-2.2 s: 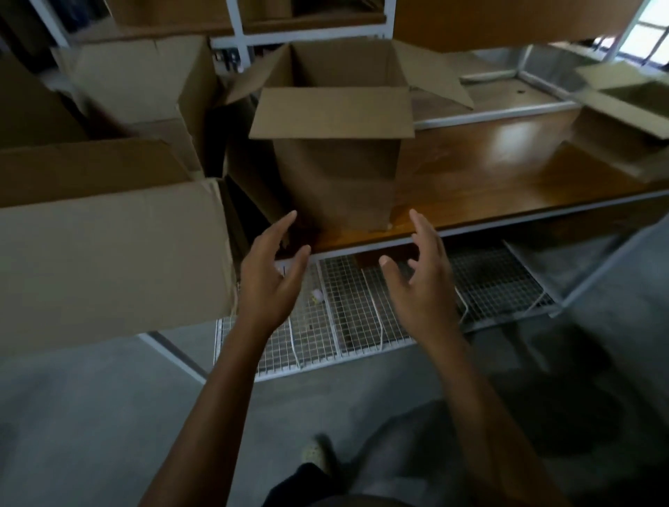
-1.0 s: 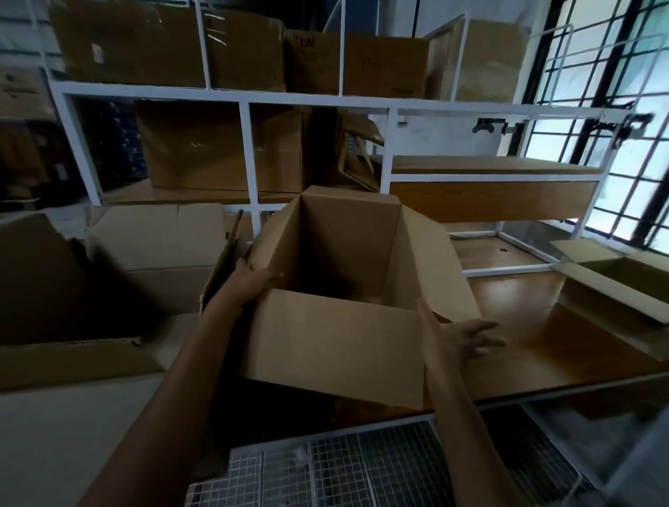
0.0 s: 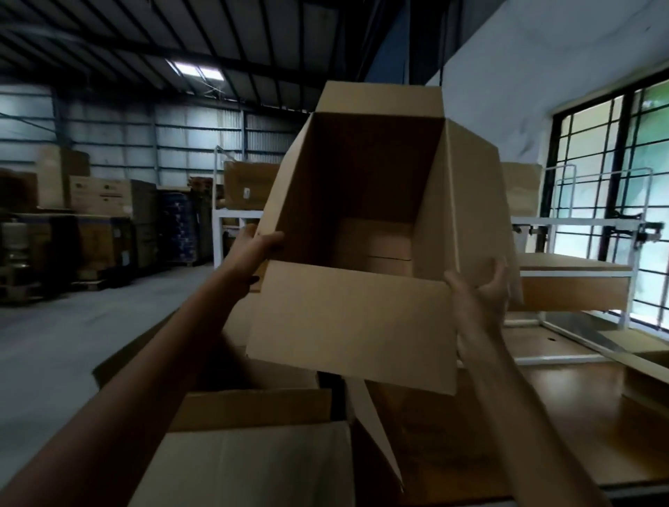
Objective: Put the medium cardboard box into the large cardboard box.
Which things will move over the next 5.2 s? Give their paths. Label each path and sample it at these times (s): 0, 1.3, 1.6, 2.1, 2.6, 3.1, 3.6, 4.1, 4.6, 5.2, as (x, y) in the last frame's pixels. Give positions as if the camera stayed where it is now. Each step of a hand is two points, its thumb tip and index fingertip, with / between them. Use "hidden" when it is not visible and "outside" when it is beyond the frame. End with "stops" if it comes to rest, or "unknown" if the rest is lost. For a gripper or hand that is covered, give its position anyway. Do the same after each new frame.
medium open cardboard box: (366, 240) (249, 319) (240, 354) (222, 361) (229, 362) (252, 369) stops
small open cardboard box: (646, 368) (646, 368) (646, 368) (646, 368) (646, 368) (646, 368) (646, 368) (646, 368) (646, 368) outside
left hand: (283, 233)/(273, 229) (181, 306)/(145, 299) (187, 342)/(154, 332) (220, 349)/(218, 351) (245, 374)/(245, 359) (416, 451)/(408, 416) outside outside outside outside
right hand: (447, 270)/(506, 251) (305, 313)/(345, 294) (300, 347)/(306, 331) (261, 339)/(283, 320) (247, 381)/(268, 361) outside/(487, 463) outside outside outside outside

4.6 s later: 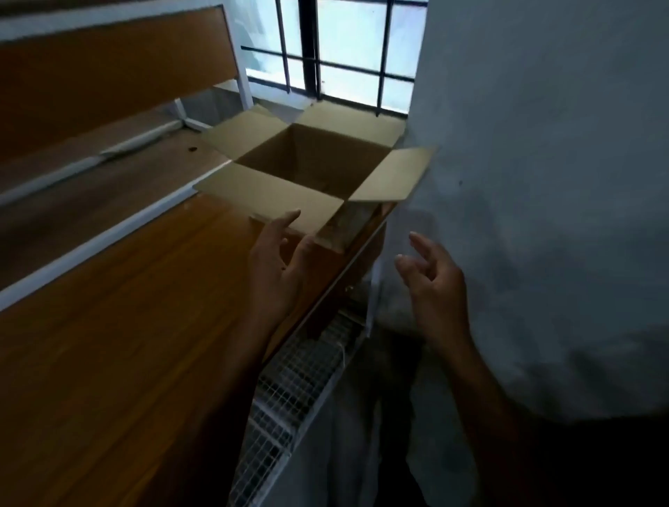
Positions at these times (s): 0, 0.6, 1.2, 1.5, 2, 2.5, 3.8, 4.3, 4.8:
small open cardboard box: (311, 178) (334, 182) (309, 205) (265, 257) outside hidden hidden hidden hidden
left hand: (309, 233)/(300, 207) (321, 189)/(275, 174) (286, 211)/(268, 224) (213, 278)/(191, 306) unknown
right hand: (399, 253)/(411, 227) (385, 141)/(397, 140) (365, 171)/(367, 176) (341, 213)/(347, 224) (145, 452)/(167, 466) unknown

